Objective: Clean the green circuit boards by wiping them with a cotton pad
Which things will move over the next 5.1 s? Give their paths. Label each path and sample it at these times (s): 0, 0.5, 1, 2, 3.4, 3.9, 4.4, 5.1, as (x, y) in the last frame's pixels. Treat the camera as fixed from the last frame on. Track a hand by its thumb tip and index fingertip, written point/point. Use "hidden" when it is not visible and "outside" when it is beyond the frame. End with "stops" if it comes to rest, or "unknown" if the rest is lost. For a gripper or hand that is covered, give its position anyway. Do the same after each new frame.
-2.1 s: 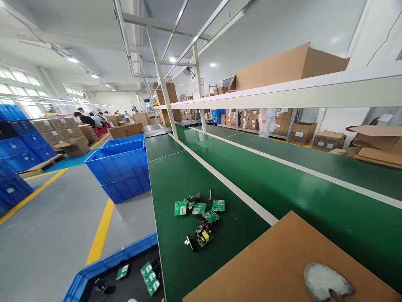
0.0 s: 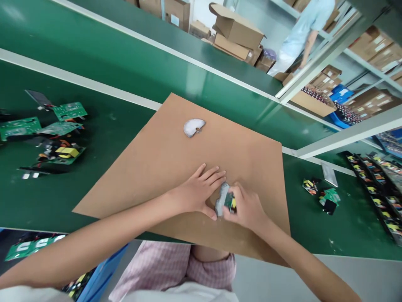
green circuit board with yellow transformer: (231, 202) (236, 188) (274, 185) (306, 182) stops
green circuit board with black plate and yellow transformer: (58, 154) (58, 154) (58, 154) (58, 154) (58, 154) (36, 164) (117, 153) (238, 167)
left hand: (221, 221)/(227, 179) (222, 217)/(227, 178) (219, 220)/(227, 177) (210, 227)/(227, 180) unknown
right hand: (226, 203)/(230, 193) (228, 198)/(232, 189) (287, 182)/(269, 185) (221, 162)/(222, 148) (55, 180)/(43, 168) (42, 170)/(9, 153) (111, 156)/(114, 141) (236, 175)/(229, 161)

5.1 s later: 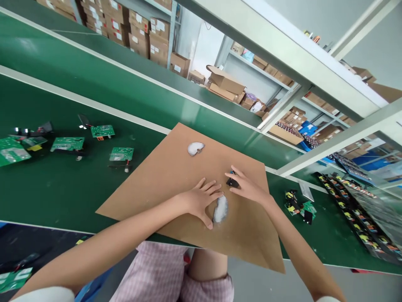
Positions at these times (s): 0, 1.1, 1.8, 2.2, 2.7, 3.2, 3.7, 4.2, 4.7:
green circuit board with black plate and yellow transformer: (233, 180) (224, 185) (224, 180) (218, 177) (221, 181) (221, 179) (228, 186) (232, 211) (227, 212)
left hand: (212, 229)/(225, 194) (229, 183)/(228, 182) (230, 181)/(222, 182) (226, 180)/(220, 176) (230, 188)/(222, 180) (223, 183)/(219, 179) (226, 194)/(228, 188) (220, 224)/(224, 190) (219, 223)/(225, 193)
right hand: (232, 187)/(226, 175) (236, 180)/(227, 176) (229, 185)/(239, 168) (229, 187)/(228, 172) (227, 186)/(234, 170) (221, 189)/(232, 171) (226, 186)/(228, 180) (229, 215)/(231, 205) (223, 215)/(226, 205)

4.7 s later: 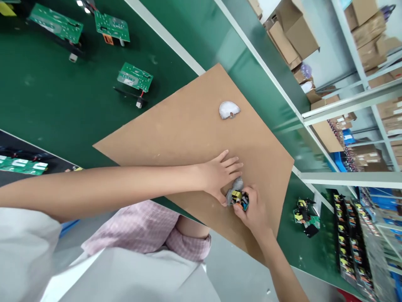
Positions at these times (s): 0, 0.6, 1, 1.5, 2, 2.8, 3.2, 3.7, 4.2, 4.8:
green circuit board with black plate and yellow transformer: (239, 198) (237, 201) (240, 194) (276, 207) (264, 190) (260, 212) (260, 204) (259, 193) (259, 193) (245, 198)
left hand: (227, 205)/(243, 176) (226, 204)/(242, 177) (227, 203)/(243, 176) (248, 216)/(253, 188) (266, 201)/(268, 198) (253, 205)/(260, 201) (262, 196)/(249, 193) (261, 193)/(243, 199) (263, 194)/(248, 195) (231, 213)/(243, 177)
right hand: (235, 200)/(241, 190) (235, 197)/(240, 187) (234, 196)/(241, 187) (296, 221)/(279, 200) (291, 213)/(281, 175) (249, 238)/(264, 189) (241, 223)/(266, 182) (238, 201)/(261, 177) (235, 199)/(257, 179) (237, 202)/(243, 191)

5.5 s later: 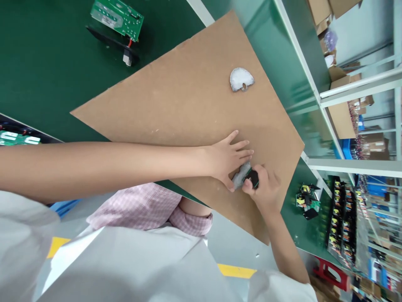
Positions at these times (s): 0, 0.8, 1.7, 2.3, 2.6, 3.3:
green circuit board with black plate and yellow transformer: (252, 179) (255, 174) (252, 180) (250, 180) (290, 173) (308, 186)
grey-white cotton pad: (241, 174) (241, 174) (241, 174) (241, 174) (241, 174) (268, 133)
right hand: (245, 180)/(249, 172) (246, 173)/(252, 173) (244, 174)/(251, 175) (241, 175)/(249, 176) (303, 173)/(292, 169) (324, 187)/(306, 182)

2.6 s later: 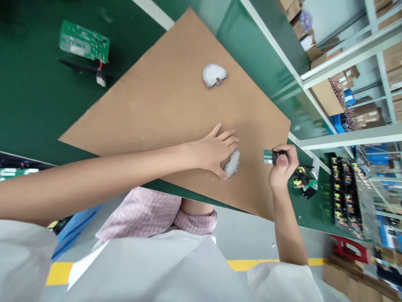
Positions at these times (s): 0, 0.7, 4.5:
green circuit board with black plate and yellow transformer: (273, 157) (294, 166) (302, 174)
grey-white cotton pad: (232, 163) (247, 124) (240, 145)
left hand: (228, 179)/(239, 147) (241, 129)/(247, 96) (239, 142)/(239, 137)
right hand: (284, 155)/(275, 153) (308, 164)/(292, 163) (319, 174)/(303, 172)

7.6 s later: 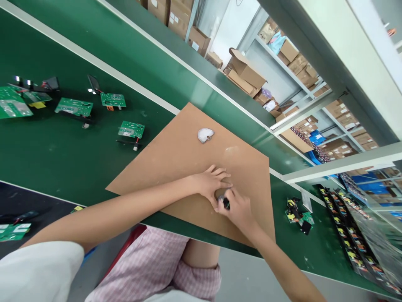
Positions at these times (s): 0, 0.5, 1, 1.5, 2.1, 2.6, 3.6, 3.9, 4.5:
green circuit board with black plate and yellow transformer: (225, 203) (225, 204) (225, 204) (228, 197) (236, 189) (233, 192) (264, 189) (259, 192) (248, 187)
left hand: (219, 211)/(232, 187) (218, 211)/(232, 188) (218, 212)/(231, 187) (218, 214)/(233, 187) (219, 212)/(232, 187) (218, 211)/(233, 186) (218, 214)/(233, 186) (238, 209)/(247, 182) (245, 194)/(244, 184)
right hand: (224, 193)/(228, 196) (223, 193)/(227, 195) (224, 194)/(228, 196) (225, 193)/(228, 196) (231, 186)/(236, 187) (228, 194)/(231, 196) (272, 178)/(260, 187) (270, 180)/(256, 188) (249, 192)/(251, 176)

